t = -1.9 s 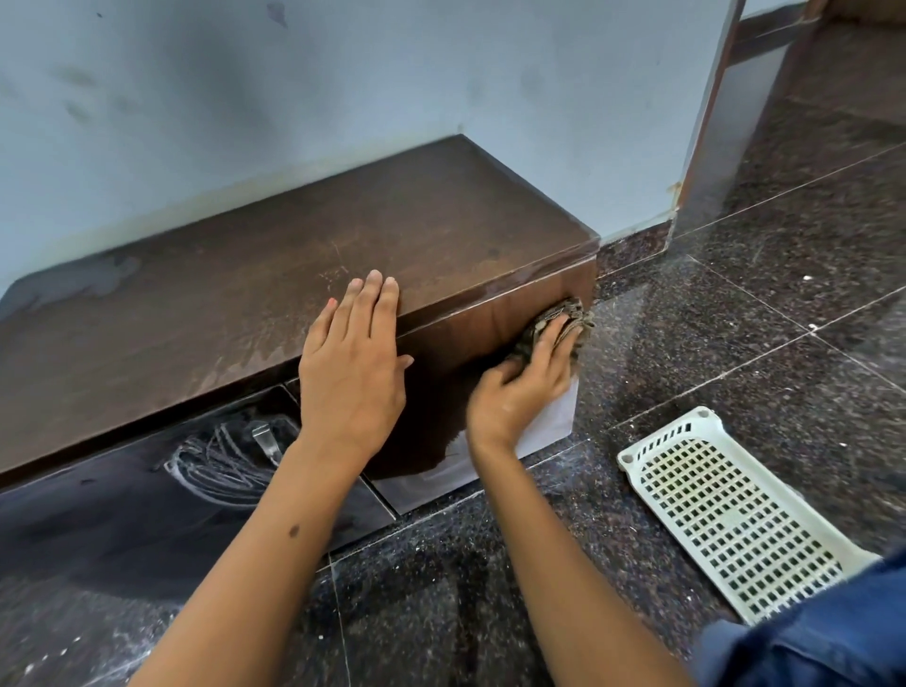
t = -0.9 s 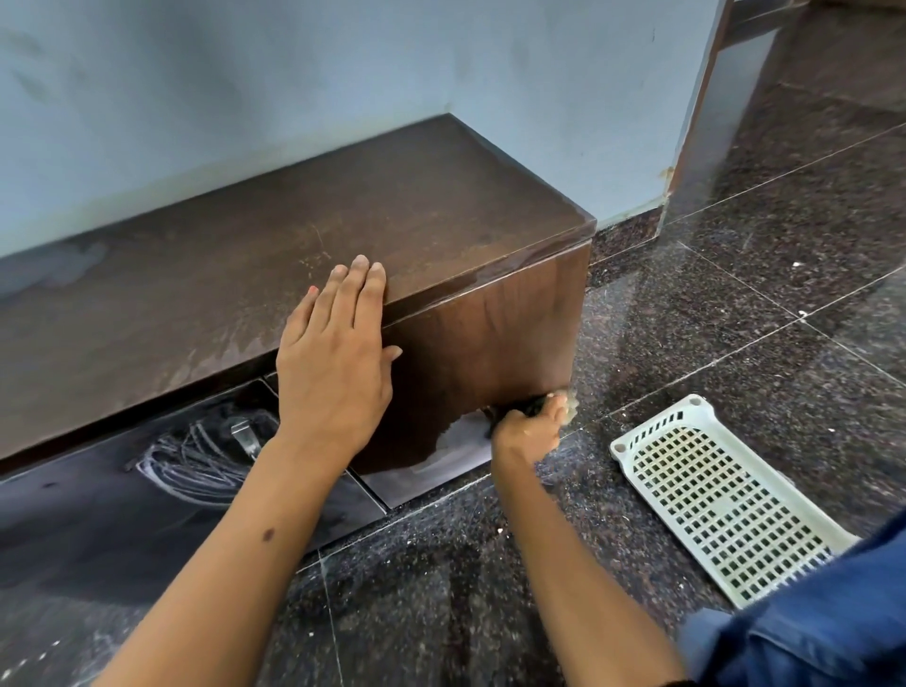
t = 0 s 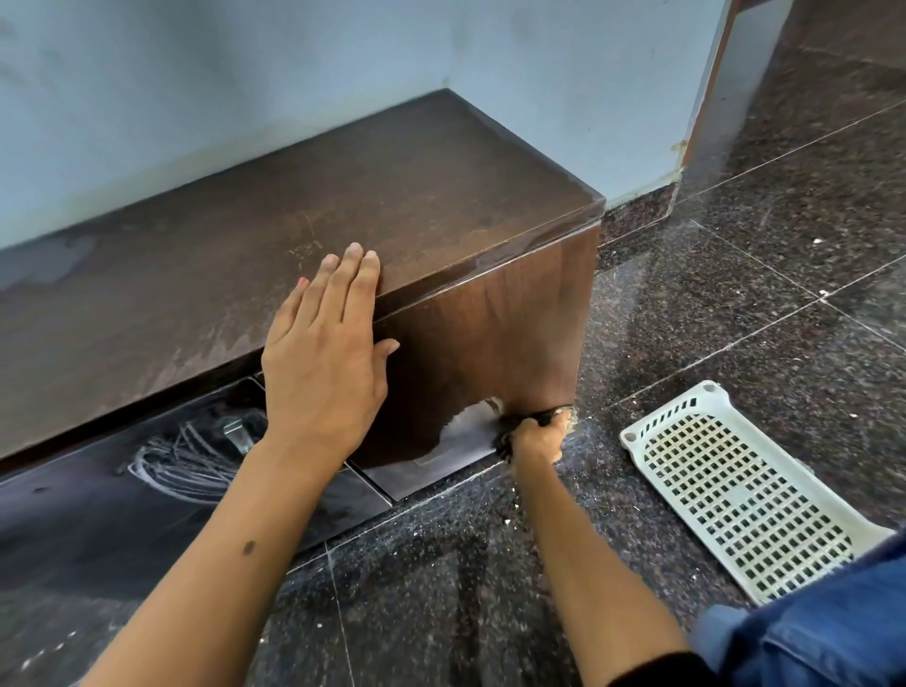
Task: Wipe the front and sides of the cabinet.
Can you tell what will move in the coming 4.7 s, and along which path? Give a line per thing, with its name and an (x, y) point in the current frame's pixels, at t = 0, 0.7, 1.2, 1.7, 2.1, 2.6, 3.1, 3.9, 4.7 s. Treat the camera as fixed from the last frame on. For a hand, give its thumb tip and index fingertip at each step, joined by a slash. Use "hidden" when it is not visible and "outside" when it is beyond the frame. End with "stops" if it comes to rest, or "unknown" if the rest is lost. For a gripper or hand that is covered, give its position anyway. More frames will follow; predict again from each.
dark checkered cleaning cloth: (535, 428) (495, 449) (508, 446) (496, 434) (479, 412) (430, 428) (411, 448) (458, 462) (464, 468)
left hand: (383, 334)/(358, 259) (385, 337)/(360, 257) (386, 338)/(360, 257) (384, 341)/(360, 258) (384, 343)/(359, 261) (385, 338)/(361, 257) (345, 374)/(295, 266) (328, 384)/(298, 279) (331, 380)/(298, 276)
right hand: (530, 435)/(554, 412) (500, 455)/(518, 429) (513, 443)/(524, 424) (482, 444)/(519, 417) (457, 437)/(502, 394) (410, 451)/(455, 408) (397, 453)/(442, 427) (460, 462)/(472, 439) (475, 468)/(472, 446)

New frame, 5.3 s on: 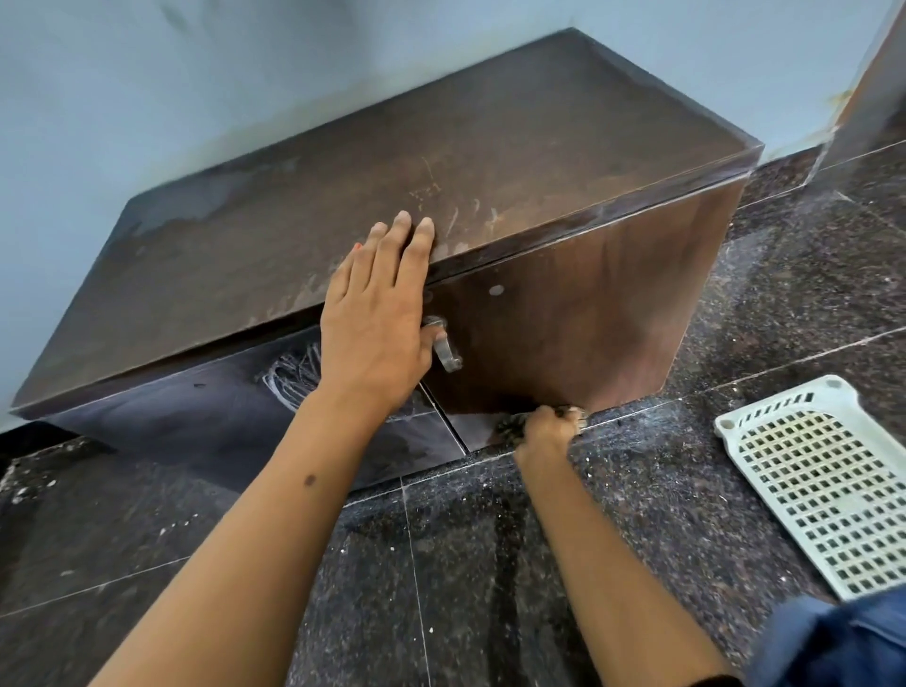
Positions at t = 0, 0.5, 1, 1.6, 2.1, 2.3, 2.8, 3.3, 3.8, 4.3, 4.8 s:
dark checkered cleaning cloth: (532, 424) (481, 404) (432, 446) (418, 412) (440, 455) (409, 449) (519, 318) (667, 226) (462, 272) (529, 271) (711, 226)
left hand: (438, 321)/(422, 213) (419, 332)/(364, 211) (401, 334)/(350, 246) (400, 332)/(348, 245) (402, 331)/(350, 244) (400, 332)/(348, 247) (402, 335)/(351, 249) (403, 334)/(349, 249) (388, 335)/(349, 252) (396, 334)/(351, 251) (404, 335)/(348, 253)
right hand: (538, 420)/(549, 403) (479, 408)/(512, 393) (439, 446)/(451, 423) (405, 423)/(446, 394) (447, 455)/(449, 438) (416, 445)/(423, 428) (476, 374)/(523, 300) (610, 315)/(657, 216) (455, 319)/(424, 277) (493, 333)/(484, 265) (645, 305)/(708, 214)

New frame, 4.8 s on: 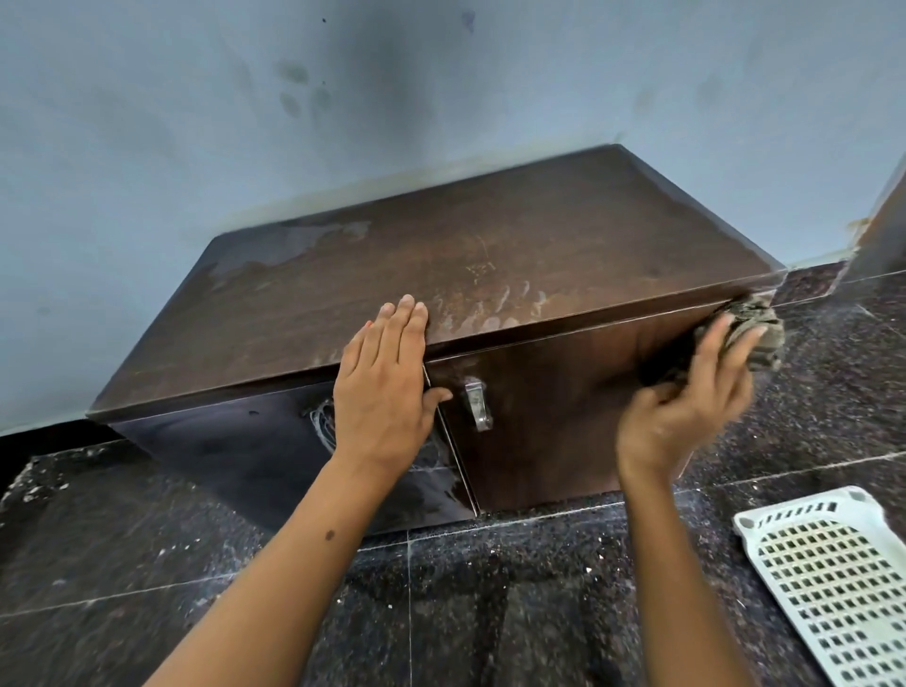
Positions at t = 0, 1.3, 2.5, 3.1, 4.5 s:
dark checkered cleaning cloth: (739, 331) (519, 380) (431, 378) (443, 419) (407, 384)
left hand: (444, 391)/(408, 312) (430, 383)/(420, 294) (303, 416)/(277, 359) (293, 440)/(223, 400) (284, 445)/(241, 409)
right hand: (672, 394)/(736, 320) (505, 434)/(484, 376) (432, 435)/(406, 378) (434, 481)/(418, 417) (410, 419)/(405, 372)

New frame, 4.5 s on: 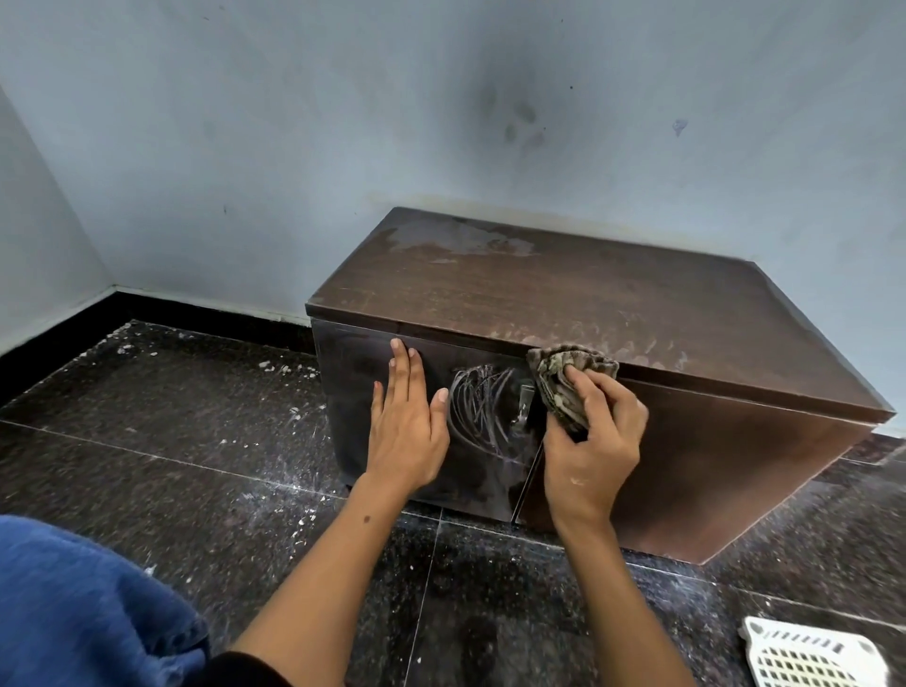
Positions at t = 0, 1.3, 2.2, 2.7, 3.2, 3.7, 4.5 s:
dark checkered cleaning cloth: (571, 378) (537, 393) (487, 386) (475, 405) (466, 370) (467, 427) (506, 392)
right hand: (559, 406)/(576, 369) (544, 427)/(544, 383) (497, 416)/(516, 370) (474, 443)/(514, 403) (461, 394)/(495, 364) (474, 448)/(494, 401) (496, 413)/(493, 388)

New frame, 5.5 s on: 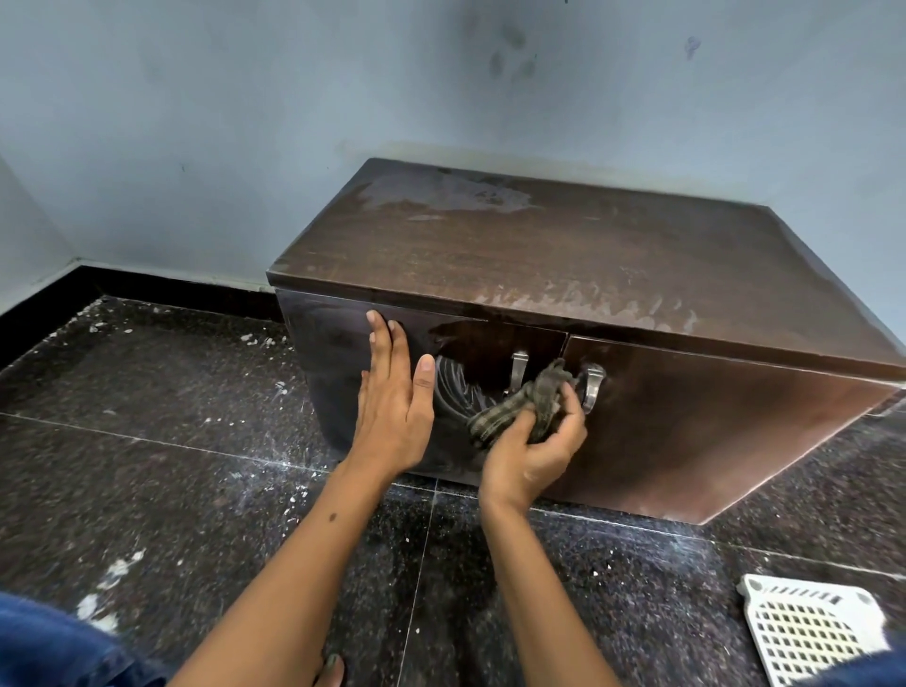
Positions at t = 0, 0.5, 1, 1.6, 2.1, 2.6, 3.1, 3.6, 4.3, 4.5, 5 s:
dark checkered cleaning cloth: (527, 402) (521, 410) (525, 387) (544, 398) (541, 395) (581, 513) (594, 424) (576, 439) (620, 378) (576, 357) (477, 363)
left hand: (429, 358)/(396, 318) (433, 359)/(397, 318) (435, 354)/(395, 318) (439, 360)/(395, 318) (436, 361)/(394, 318) (443, 354)/(396, 318) (443, 357)/(395, 318) (447, 359)/(397, 319) (435, 356)/(397, 319) (424, 369)/(392, 320) (408, 363)/(379, 315)
right hand: (533, 410)/(561, 385) (519, 418)/(534, 389) (517, 430)/(535, 377) (541, 433)/(558, 388) (535, 427)/(563, 379) (605, 514)/(622, 511) (577, 441)/(598, 408) (597, 430)/(603, 407) (615, 390)/(621, 363) (549, 375)/(578, 339) (453, 396)/(455, 355)

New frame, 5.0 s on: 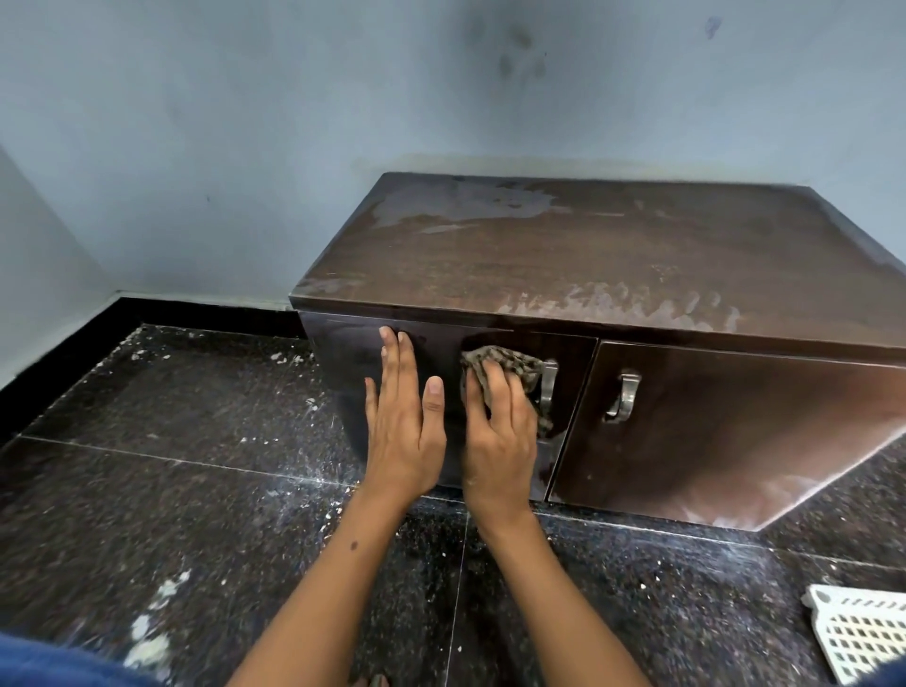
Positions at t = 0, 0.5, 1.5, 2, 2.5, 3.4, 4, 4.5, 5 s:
dark checkered cleaning cloth: (504, 374) (497, 413) (504, 390) (561, 428) (545, 453) (536, 440) (506, 477) (502, 486) (501, 441)
left hand: (433, 380)/(401, 332) (426, 379)/(404, 329) (484, 402)/(460, 339) (504, 425)/(488, 365) (491, 422)/(474, 365) stops
right hand: (481, 410)/(481, 367) (486, 460)/(471, 412) (457, 432)/(467, 376) (533, 462)/(556, 417) (522, 488)/(541, 439) (496, 446)/(559, 430) (507, 478)/(514, 458) (505, 484)/(508, 466) (482, 445)/(459, 431)

